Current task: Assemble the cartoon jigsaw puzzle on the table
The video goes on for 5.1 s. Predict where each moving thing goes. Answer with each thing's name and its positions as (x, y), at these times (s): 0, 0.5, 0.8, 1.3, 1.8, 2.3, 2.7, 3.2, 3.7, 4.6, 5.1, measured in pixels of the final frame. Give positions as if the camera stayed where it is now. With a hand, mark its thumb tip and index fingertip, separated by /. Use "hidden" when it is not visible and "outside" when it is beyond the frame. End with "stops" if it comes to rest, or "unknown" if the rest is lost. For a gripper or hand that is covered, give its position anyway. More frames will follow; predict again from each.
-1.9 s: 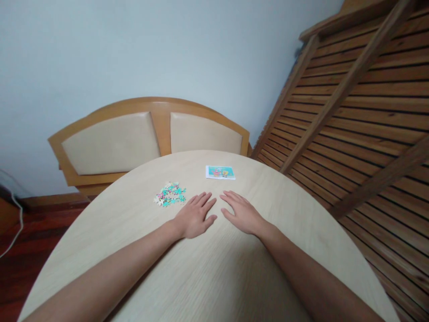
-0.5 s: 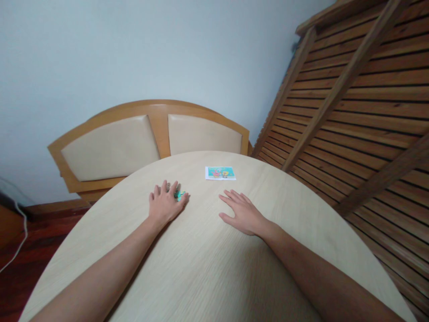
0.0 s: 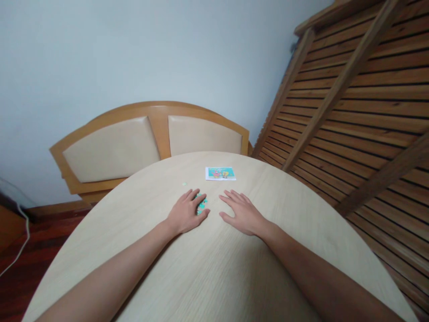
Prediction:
pile of jigsaw puzzle pieces: (200, 207) (203, 216) (207, 216) (213, 225) (214, 226) (215, 227) (214, 227) (215, 229) (215, 226) stops
left hand: (207, 210)/(205, 195) (194, 189)/(192, 184) (210, 211)/(210, 198) (212, 210)/(217, 202) (213, 217)/(219, 214) (213, 217)/(217, 216) (215, 217)/(217, 218) (216, 213)/(217, 212) (213, 209)/(212, 204) (214, 206)/(210, 203) (207, 202)/(204, 201)
right hand: (220, 214)/(220, 197) (224, 209)/(220, 197) (225, 208)/(220, 198) (218, 212)/(218, 207) (223, 207)/(220, 211) (230, 202)/(228, 204) (225, 204)/(224, 207) (222, 209)/(222, 211) (228, 199)/(229, 202) (221, 205)/(221, 208) (231, 201)/(231, 204)

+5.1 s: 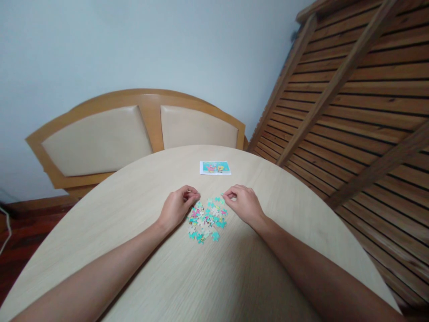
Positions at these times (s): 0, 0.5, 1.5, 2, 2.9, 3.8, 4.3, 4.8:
left hand: (200, 197)/(198, 196) (196, 196)/(197, 196) (204, 207)/(204, 210) (211, 224)/(218, 216) (209, 222)/(219, 223) (202, 201)/(202, 201) (190, 193)/(191, 193) (187, 193)/(188, 192)
right hand: (226, 196)/(225, 199) (225, 197)/(224, 199) (222, 215)/(221, 210) (223, 213)/(222, 208) (222, 212)/(221, 207) (230, 197)/(228, 184) (225, 210)/(223, 207) (225, 212)/(222, 207)

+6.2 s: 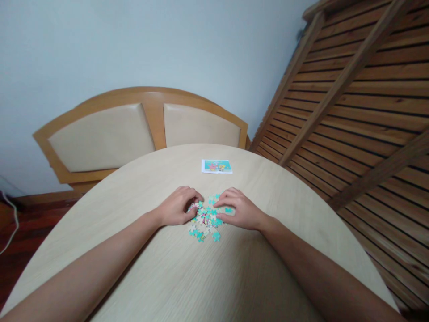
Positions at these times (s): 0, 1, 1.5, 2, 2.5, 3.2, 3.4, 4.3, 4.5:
left hand: (196, 209)/(202, 202) (203, 199)/(203, 198) (203, 199)/(206, 199) (199, 194)/(201, 197) (198, 213)/(200, 213) (189, 204)/(200, 201) (190, 204)/(200, 202) (203, 217)/(201, 213) (204, 217)/(201, 214)
right hand: (216, 216)/(214, 209) (212, 209)/(215, 210) (213, 221)/(214, 216) (223, 193)/(224, 195) (231, 191)/(230, 192) (208, 227)/(202, 216) (213, 220)/(211, 216) (217, 215)/(214, 214) (216, 209)/(216, 211)

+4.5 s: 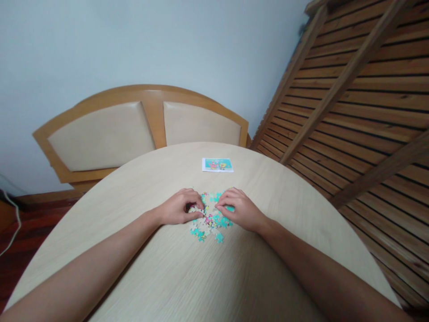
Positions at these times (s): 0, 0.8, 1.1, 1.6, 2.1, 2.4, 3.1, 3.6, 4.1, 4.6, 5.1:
left hand: (205, 216)/(202, 213) (199, 195)/(199, 196) (197, 193)/(198, 194) (197, 197)/(199, 199) (200, 200)/(202, 201) (203, 219)/(205, 215) (205, 228)/(207, 217) (206, 229)/(208, 219) (208, 226)/(208, 222) (205, 203)/(201, 204) (194, 189)/(193, 190)
right hand: (217, 207)/(217, 210) (228, 207)/(229, 211) (218, 214)/(214, 209) (215, 212)/(214, 214) (216, 209)/(215, 207) (211, 230)/(207, 222) (220, 229)/(218, 218) (216, 224)/(215, 218) (225, 195)/(225, 197) (232, 199)/(229, 201) (225, 202)/(221, 204)

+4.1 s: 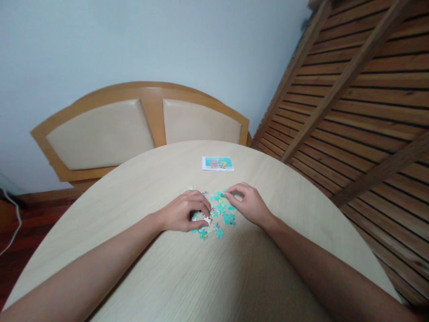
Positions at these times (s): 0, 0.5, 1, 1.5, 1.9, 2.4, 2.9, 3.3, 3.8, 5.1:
left hand: (208, 225)/(209, 221) (205, 202)/(202, 203) (194, 188)/(193, 189) (199, 191)/(199, 193) (203, 207)/(203, 207) (204, 220)/(202, 216) (206, 217)/(203, 216) (203, 198)/(200, 199) (190, 185)/(190, 185) (191, 189)/(190, 192)
right hand: (226, 194)/(226, 196) (233, 198)/(229, 200) (225, 201)/(222, 203) (215, 226)/(215, 220) (216, 213)/(218, 214) (229, 192)/(231, 193) (227, 194)/(225, 195) (234, 194)/(228, 195) (220, 209)/(215, 208) (209, 227)/(205, 225)

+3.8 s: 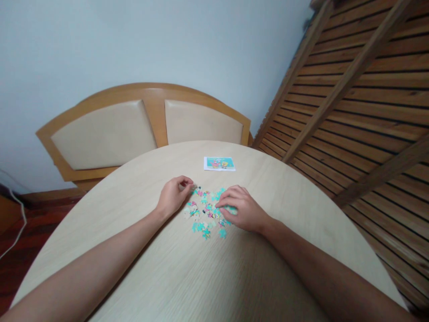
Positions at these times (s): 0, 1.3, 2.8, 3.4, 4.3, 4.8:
left hand: (192, 185)/(192, 185) (192, 189)/(192, 192) (187, 196)/(189, 198) (187, 200)/(190, 202) (186, 218)/(191, 217) (189, 208)/(189, 209)
right hand: (221, 209)/(216, 208) (211, 227)/(207, 225) (212, 219)/(209, 217) (214, 218)/(214, 222) (207, 244)/(197, 227) (207, 245)/(197, 229)

